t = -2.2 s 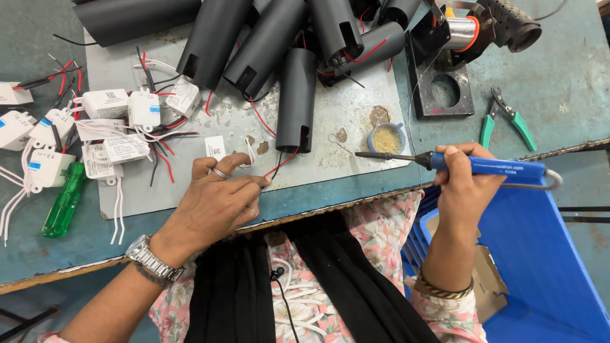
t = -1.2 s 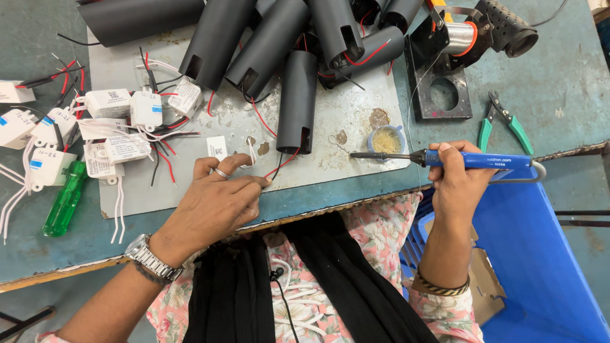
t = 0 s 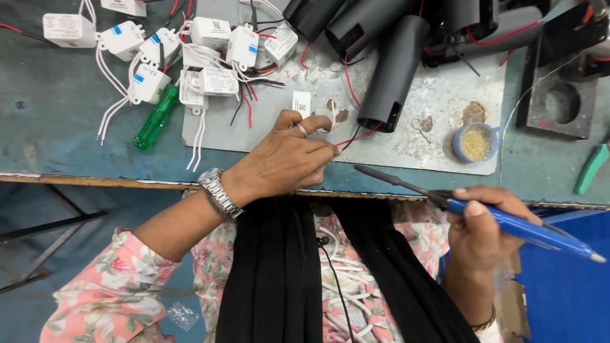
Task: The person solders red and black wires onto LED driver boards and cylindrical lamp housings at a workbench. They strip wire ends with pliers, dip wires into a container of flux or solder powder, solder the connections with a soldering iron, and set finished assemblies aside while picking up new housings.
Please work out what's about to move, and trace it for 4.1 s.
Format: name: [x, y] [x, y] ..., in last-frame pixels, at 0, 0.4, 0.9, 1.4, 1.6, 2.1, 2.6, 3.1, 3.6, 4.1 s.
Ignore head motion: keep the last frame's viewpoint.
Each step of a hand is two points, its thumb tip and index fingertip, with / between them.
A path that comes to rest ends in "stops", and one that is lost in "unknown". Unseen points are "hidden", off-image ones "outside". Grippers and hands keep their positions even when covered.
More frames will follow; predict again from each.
blue soldering iron: [481, 212] [453, 209] [438, 210] [433, 208] [436, 209] [431, 205] [430, 206] [440, 208] [442, 209] [461, 216]
right hand: [478, 203]/[471, 197] [434, 198]/[432, 190] [414, 197]/[415, 189] [409, 196]/[411, 186] [413, 196]/[414, 187] [408, 192]/[408, 184] [408, 192]/[407, 183] [416, 193]/[417, 187] [417, 195]/[420, 189] [450, 209]/[444, 197]

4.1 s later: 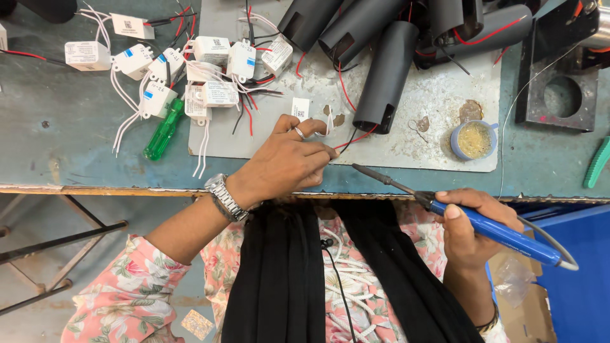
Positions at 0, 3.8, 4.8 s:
blue soldering iron: [463, 213] [579, 227] [582, 203]
left hand: [321, 170]/[327, 158] outside [353, 94]/[347, 27]
right hand: [451, 207]/[446, 196] [598, 258]/[591, 229] [593, 249]/[549, 225]

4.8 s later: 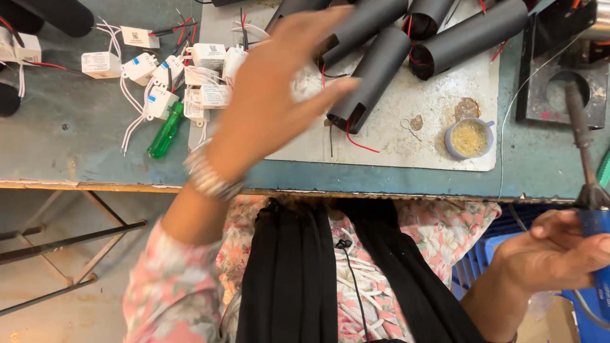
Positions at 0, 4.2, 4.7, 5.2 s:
white LED driver with blue label: [160, 103] [148, 120] hidden hidden
left hand: [339, 94]/[328, 29] [201, 122]/[203, 115] [143, 109]/[140, 108] [167, 139]/[165, 132]

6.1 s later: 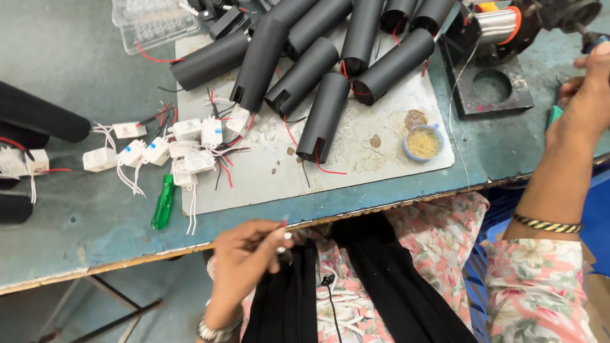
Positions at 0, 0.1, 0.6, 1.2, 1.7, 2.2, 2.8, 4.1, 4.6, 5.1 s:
blue soldering iron: [595, 43] [590, 38] hidden hidden hidden hidden hidden hidden outside hidden
green-handled wire stripper: [555, 116] [555, 116] [555, 116] [555, 116] [555, 116] [555, 116] [555, 116] [555, 116] [552, 120] [546, 193]
left hand: [279, 233]/[283, 226] [301, 231]/[304, 228] [331, 225]/[334, 219] [339, 227]/[338, 218] [347, 220]/[347, 213] [347, 220]/[347, 214] [353, 224]/[351, 218] [349, 250]/[350, 248] [345, 250]/[345, 247] [348, 240]/[348, 237]
right hand: [608, 44]/[590, 48] [602, 46]/[584, 47] [360, 217]/[352, 204] [338, 188]/[330, 180] [354, 180]/[352, 175] [356, 175]/[348, 171] [362, 178]/[358, 175] unknown

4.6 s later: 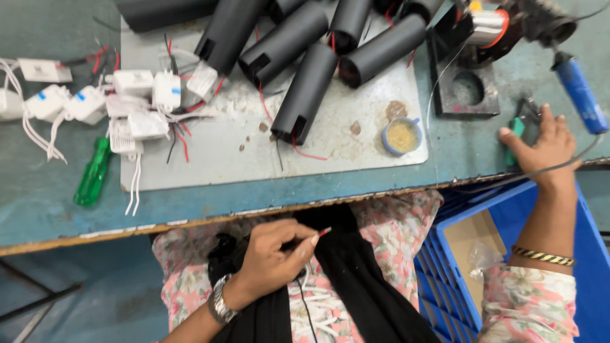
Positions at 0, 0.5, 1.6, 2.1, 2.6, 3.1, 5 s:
blue soldering iron: [570, 74] hidden hidden hidden hidden hidden [571, 107]
green-handled wire stripper: [524, 129] [516, 197] [347, 246] [349, 247] [348, 246] [346, 246] hidden
left hand: [313, 240]/[312, 237] [318, 230]/[318, 227] [318, 235]/[318, 231] [317, 237]/[318, 233] [318, 241]/[320, 236] [317, 240]/[317, 235] [287, 256]/[285, 248]
right hand: [499, 132]/[549, 102] [554, 225]/[573, 183] [355, 278]/[336, 236] [357, 275]/[338, 231] [360, 273]/[339, 233] [360, 274]/[337, 231] [532, 118]/[559, 90]

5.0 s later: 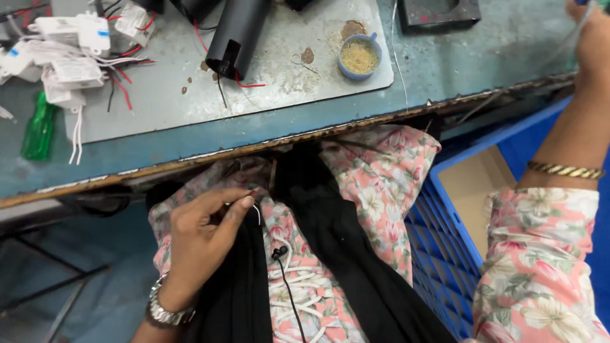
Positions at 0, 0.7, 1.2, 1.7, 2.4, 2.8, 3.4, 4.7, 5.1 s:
small blue flux cup: [359, 57] [359, 57] [359, 57] [374, 62] [234, 134] [217, 139] [215, 145] [278, 134] [321, 107]
white LED driver with blue label: hidden [169, 200] hidden hidden [134, 134] [137, 139] hidden hidden hidden
left hand: [247, 201]/[246, 194] [104, 211]/[100, 212] [199, 106]/[191, 105] [193, 120]/[189, 117] [199, 150]/[198, 151] [200, 156]/[201, 161] [201, 155]/[202, 158] [184, 136]/[179, 136] [178, 112]/[180, 119]

